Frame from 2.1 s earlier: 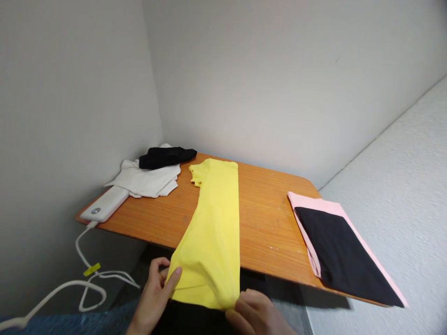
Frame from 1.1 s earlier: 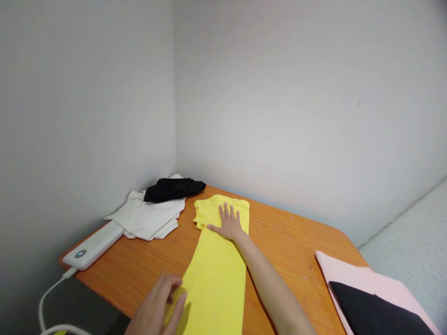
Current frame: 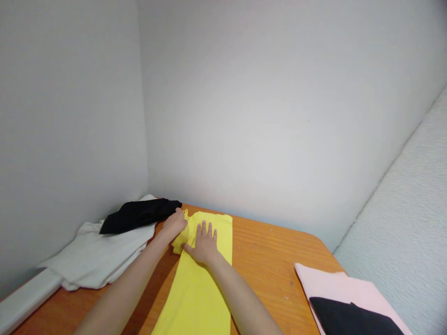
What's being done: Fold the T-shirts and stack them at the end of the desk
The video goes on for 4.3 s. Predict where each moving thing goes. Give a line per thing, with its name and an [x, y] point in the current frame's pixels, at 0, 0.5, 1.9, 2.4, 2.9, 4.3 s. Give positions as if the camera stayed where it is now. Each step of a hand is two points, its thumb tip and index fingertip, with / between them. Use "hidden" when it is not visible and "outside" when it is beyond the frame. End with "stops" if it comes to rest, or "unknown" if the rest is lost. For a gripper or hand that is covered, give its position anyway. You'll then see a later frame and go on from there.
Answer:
yellow T-shirt: [198, 284] [209, 270] outside outside outside outside
left hand: [188, 220]/[184, 217] [205, 230]/[201, 229] outside outside unknown
right hand: [185, 243]/[201, 224] [161, 287]/[182, 252] outside outside outside outside

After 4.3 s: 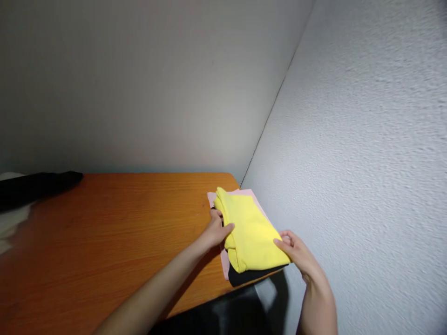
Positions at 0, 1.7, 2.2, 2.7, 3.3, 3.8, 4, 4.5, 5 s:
yellow T-shirt: [251, 234] [222, 216] stops
black T-shirt with heart print: [35, 188] [35, 188] [35, 188] outside outside outside outside [82, 247] [143, 218]
right hand: [275, 239]/[279, 239] [153, 219]/[157, 201] [28, 210]/[30, 205] outside [17, 290]/[56, 229] [115, 229]/[120, 213] [177, 195]/[185, 184] [180, 145]/[193, 142] [167, 213]/[174, 196]

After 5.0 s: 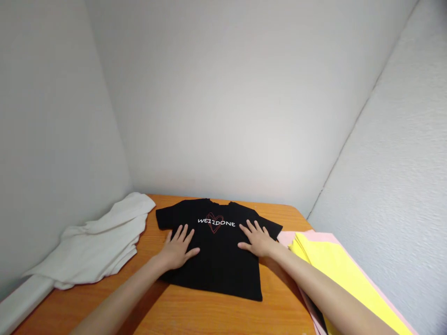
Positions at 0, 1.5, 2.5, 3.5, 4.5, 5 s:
black T-shirt with heart print: [217, 247] [212, 266] [195, 278] [201, 274] [207, 289] [207, 289]
left hand: [198, 250]/[193, 231] [208, 277]/[201, 296] [158, 240]/[155, 246] [202, 205]/[201, 214] [214, 249]/[216, 233] outside/[197, 308]
right hand: [238, 246]/[241, 227] [209, 196]/[211, 194] [195, 212]/[193, 206] [176, 255]/[197, 237] [227, 214]/[227, 208] outside/[222, 315]

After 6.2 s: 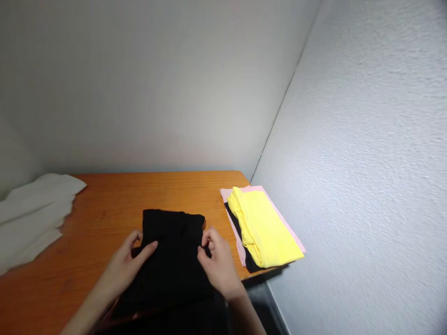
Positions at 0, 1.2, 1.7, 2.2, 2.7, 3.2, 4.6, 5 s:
black T-shirt with heart print: [171, 261] [256, 208] [271, 216] stops
white T-shirt: [34, 216] [34, 216] outside [21, 254] [99, 290] [126, 257] [161, 226] [166, 240]
left hand: [160, 240]/[150, 243] [236, 242]/[227, 222] outside/[13, 253] [60, 223]/[74, 227] outside/[25, 250] outside [108, 189]/[111, 188] [117, 196]/[115, 187]
right hand: [202, 246]/[203, 244] [245, 225]/[245, 203] unknown

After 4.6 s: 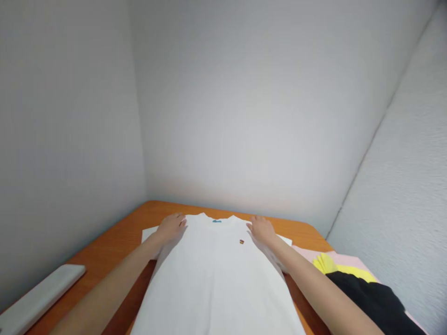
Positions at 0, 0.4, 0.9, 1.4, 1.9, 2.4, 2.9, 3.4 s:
white T-shirt: [217, 274] [218, 296] [218, 296] [218, 296] [218, 296] [220, 290] [223, 286] [228, 293]
right hand: [249, 223]/[251, 221] [249, 234]/[252, 224] unknown

